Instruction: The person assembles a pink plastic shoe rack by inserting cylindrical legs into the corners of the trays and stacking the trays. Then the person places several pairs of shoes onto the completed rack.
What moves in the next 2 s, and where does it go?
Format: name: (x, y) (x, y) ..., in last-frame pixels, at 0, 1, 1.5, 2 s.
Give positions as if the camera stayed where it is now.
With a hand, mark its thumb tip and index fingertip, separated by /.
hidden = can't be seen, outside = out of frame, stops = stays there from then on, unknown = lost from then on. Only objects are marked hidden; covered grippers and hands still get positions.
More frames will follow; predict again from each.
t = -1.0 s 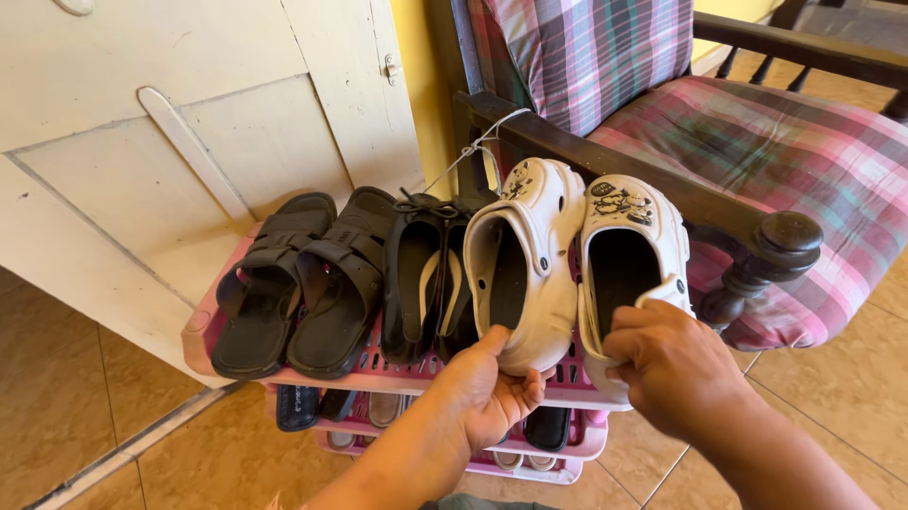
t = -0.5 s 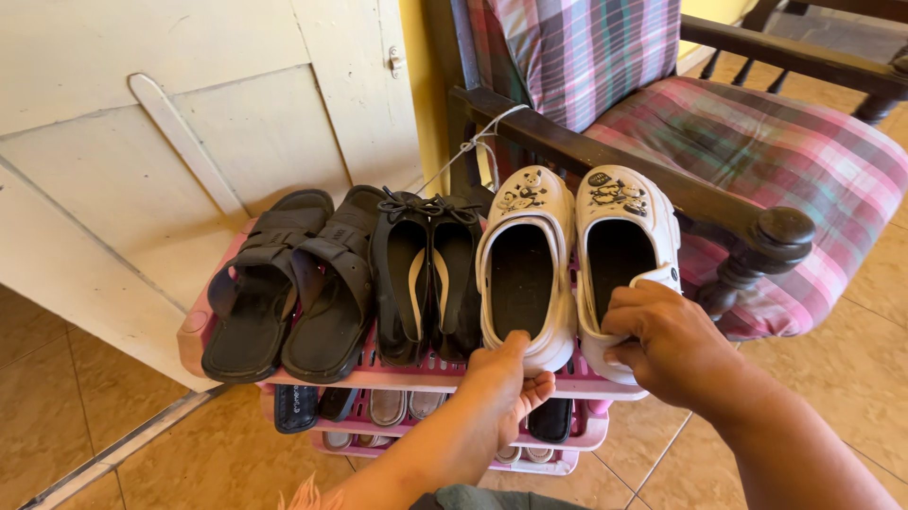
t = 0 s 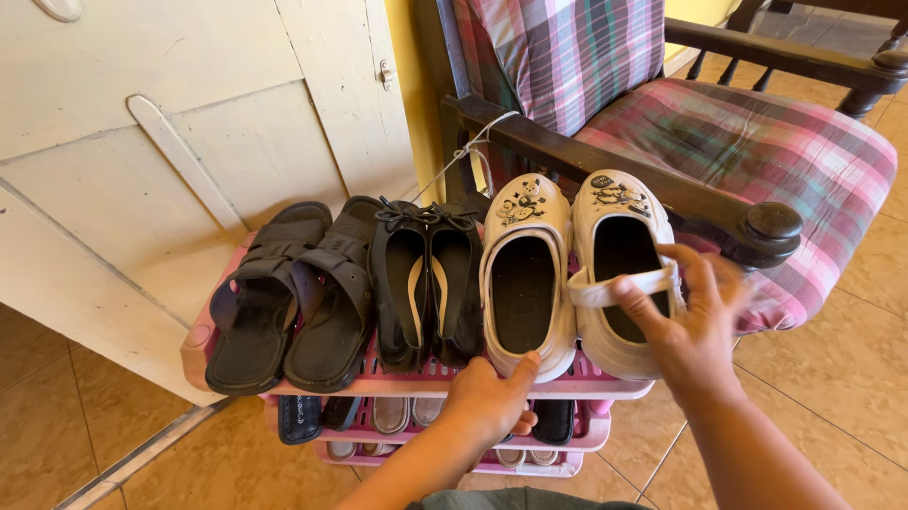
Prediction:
left hand: (534, 356)/(508, 389) (505, 359)/(493, 326) (504, 359)/(504, 321) (463, 360)/(461, 302)
right hand: (620, 284)/(667, 249) (644, 292)/(664, 268) (615, 276)/(656, 242) unknown

